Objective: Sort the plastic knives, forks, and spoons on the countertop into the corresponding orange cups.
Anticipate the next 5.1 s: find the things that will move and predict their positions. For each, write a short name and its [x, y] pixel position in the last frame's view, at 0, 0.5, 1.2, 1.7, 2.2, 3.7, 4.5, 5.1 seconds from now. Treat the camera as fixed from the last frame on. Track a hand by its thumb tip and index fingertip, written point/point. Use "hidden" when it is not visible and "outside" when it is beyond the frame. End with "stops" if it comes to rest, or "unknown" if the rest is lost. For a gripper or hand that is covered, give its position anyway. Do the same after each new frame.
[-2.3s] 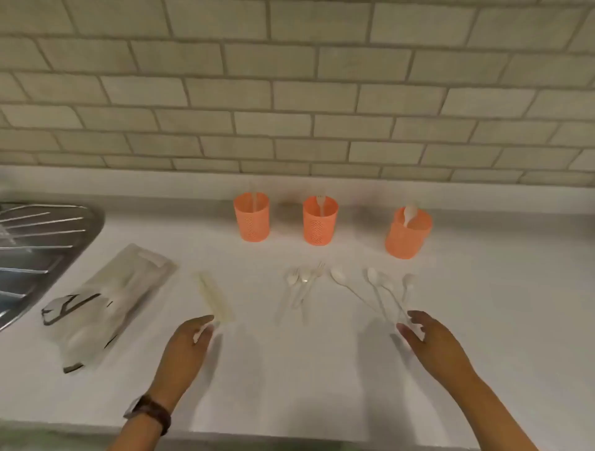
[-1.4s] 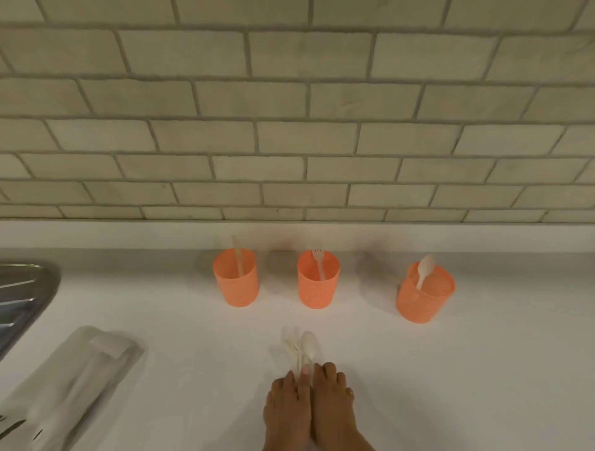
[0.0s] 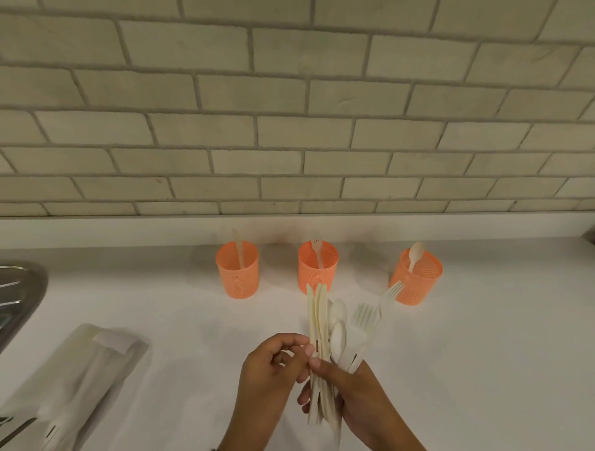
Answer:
small bunch of white plastic cutlery: [335, 349] [331, 339] [324, 309] [322, 313] [343, 309] [470, 334] [528, 306] [522, 313]
white plastic knife: [312, 344] [244, 267] [246, 249] [246, 249] [246, 249] hidden hidden hidden
white plastic knife: [323, 339] [319, 327] [311, 299] [292, 308] [224, 224] [247, 247] stops
pair of white plastic spoons: hidden hidden hidden [312, 293] [332, 295] [402, 279] [428, 260] [428, 260]
pair of white plastic spoons: hidden hidden hidden hidden hidden [455, 331] [502, 308] [489, 322]
left hand: [309, 350]/[310, 348] [240, 269]/[240, 260] [292, 280]/[292, 284] [289, 303]/[296, 302] [224, 225]/[220, 225] [413, 280]/[425, 279] [458, 274]/[465, 270] [499, 322]/[495, 327]
right hand: [306, 361]/[296, 359] [305, 344]/[304, 340] [298, 310]/[295, 307] [297, 312]/[294, 333] [317, 310]/[312, 316] [444, 319]/[418, 323] [507, 323]/[474, 307] [513, 347]/[469, 320]

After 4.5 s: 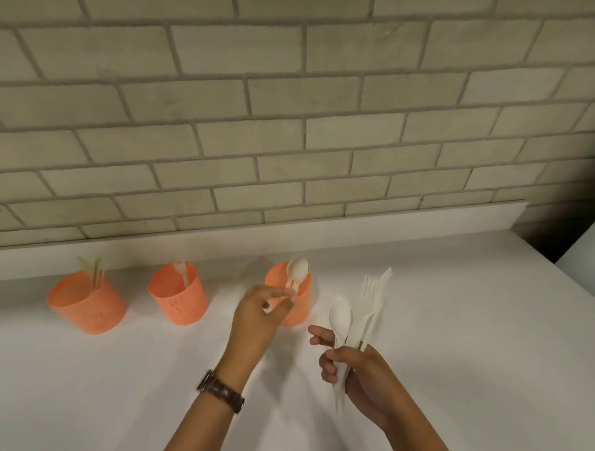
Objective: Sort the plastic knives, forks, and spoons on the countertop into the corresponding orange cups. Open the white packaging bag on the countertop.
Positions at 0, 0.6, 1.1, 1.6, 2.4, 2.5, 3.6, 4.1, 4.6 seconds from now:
small bunch of white plastic cutlery: [353, 335] [336, 344] [364, 336] [363, 326] [229, 319] [212, 302] [137, 277] [132, 288] [132, 288]
pair of white plastic spoons: [340, 335] [319, 354] [267, 255] [285, 275] [285, 275] [285, 275] [285, 275] hidden hidden
left hand: [294, 297]/[296, 293] [323, 356]/[319, 362] [270, 256]/[273, 263] [284, 279]/[273, 268] [115, 331]/[120, 320] [85, 333]/[94, 324] outside outside outside
right hand: [327, 358]/[306, 336] [319, 391]/[290, 355] [334, 351]/[323, 339] [328, 344]/[356, 363] [202, 345]/[196, 346] [178, 322]/[178, 326] [112, 276]/[124, 246] outside outside

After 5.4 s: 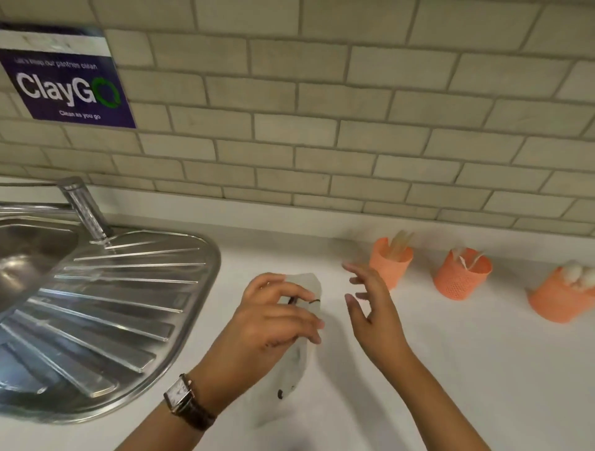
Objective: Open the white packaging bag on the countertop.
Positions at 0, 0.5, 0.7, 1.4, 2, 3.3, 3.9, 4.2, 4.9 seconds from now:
white packaging bag with black lettering: [290, 344] [279, 357] [274, 351] [300, 307] [312, 307] [304, 311] [309, 322] [304, 329] [303, 334]
left hand: [310, 323]/[317, 333] [256, 395]/[247, 419] [224, 349]/[243, 345] [300, 225]/[312, 223] [384, 238]/[387, 230] [244, 271]/[223, 278] [249, 283]/[253, 279] [264, 288]/[271, 279] [246, 287]/[260, 290]
right hand: [347, 293]/[338, 270] [299, 317]/[289, 320] [304, 285]/[297, 273] [358, 270]/[368, 251] [383, 245]/[383, 248] [384, 252]/[388, 256] [388, 288]/[371, 293] [378, 288]/[377, 292] [366, 312]/[374, 326]

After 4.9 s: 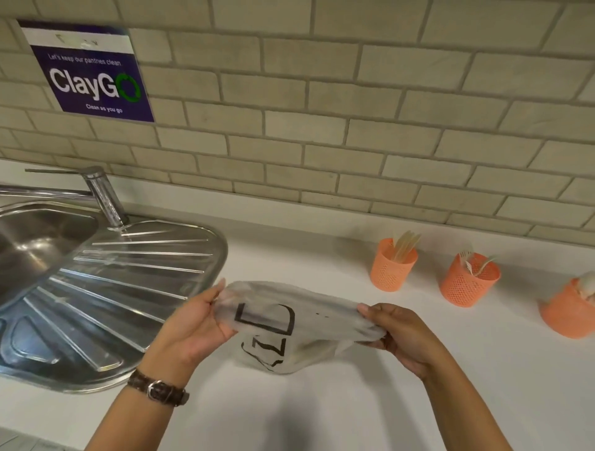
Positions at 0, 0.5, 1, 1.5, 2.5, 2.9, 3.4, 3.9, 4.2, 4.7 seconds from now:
white packaging bag with black lettering: [296, 325] [293, 332] [299, 332] [301, 333] [299, 336] [294, 328] [300, 336] [297, 336] [296, 329] [285, 331]
left hand: [240, 274]/[256, 280] [218, 320]/[235, 320] [244, 344]/[251, 307] [243, 311]/[240, 315] [252, 329]/[251, 321] [237, 320]/[255, 280] [271, 371]/[273, 299] [262, 360]/[258, 301] [257, 321]/[260, 280] [293, 344]/[292, 313]
right hand: [359, 308]/[366, 322] [356, 311]/[366, 299] [367, 314]/[354, 299] [369, 308]/[377, 303] [358, 316]/[358, 316] [359, 314]/[333, 305] [370, 340]/[331, 290] [343, 334]/[350, 311] [349, 324]/[351, 315] [343, 321]/[342, 313]

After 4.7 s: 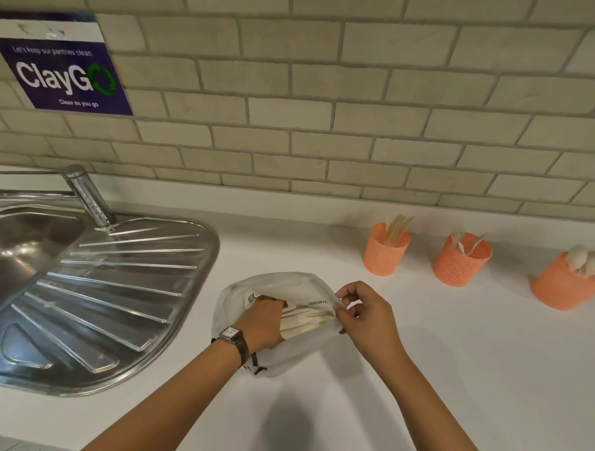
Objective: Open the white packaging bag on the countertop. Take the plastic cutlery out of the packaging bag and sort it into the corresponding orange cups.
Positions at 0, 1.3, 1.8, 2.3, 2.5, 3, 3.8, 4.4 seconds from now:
white packaging bag with black lettering: [281, 321] [293, 318] [299, 337] [274, 335] stops
large bundle of white plastic cutlery: [297, 319] [248, 271] [303, 236] [509, 313] outside outside outside outside
left hand: [290, 334]/[287, 304] [275, 268]/[281, 265] [307, 224]/[311, 224] [474, 298]/[482, 295] [525, 308]/[534, 307] outside outside outside
right hand: [337, 308]/[336, 300] [334, 287]/[322, 276] [355, 313]/[350, 295] [515, 349]/[501, 340] [562, 343]/[547, 347] outside/[591, 317] outside/[594, 292] outside

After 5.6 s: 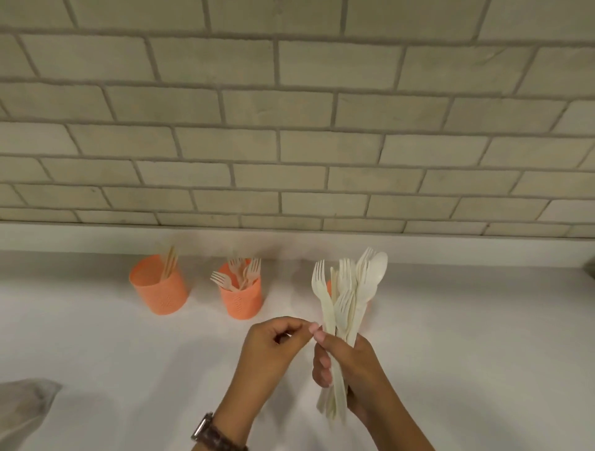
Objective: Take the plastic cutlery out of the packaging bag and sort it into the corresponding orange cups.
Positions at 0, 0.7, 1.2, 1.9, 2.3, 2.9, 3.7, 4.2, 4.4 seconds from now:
large bundle of white plastic cutlery: [342, 325] [404, 350] [305, 325] [205, 306] [219, 312] [257, 309] [303, 318] [278, 317] [263, 320]
white plastic knife: hidden [381, 366] [153, 253] [160, 264] stops
pair of white plastic forks: hidden hidden hidden [183, 286] [195, 297] [219, 302] [225, 245] [209, 269] [209, 269]
left hand: [316, 326]/[321, 329] [387, 380]/[381, 363] [158, 260]/[150, 257] [161, 283]/[155, 284] [206, 323]/[196, 317] [227, 305]/[230, 309] [225, 251]/[220, 268] [246, 303]/[245, 302] [259, 316]/[255, 309]
right hand: [307, 334]/[315, 342] [383, 367]/[360, 356] [263, 359]/[284, 349] [164, 325]/[190, 317] [177, 341]/[183, 327] [218, 312]/[221, 323] [270, 316]/[272, 329] [236, 328]/[246, 333] [224, 330]/[234, 337]

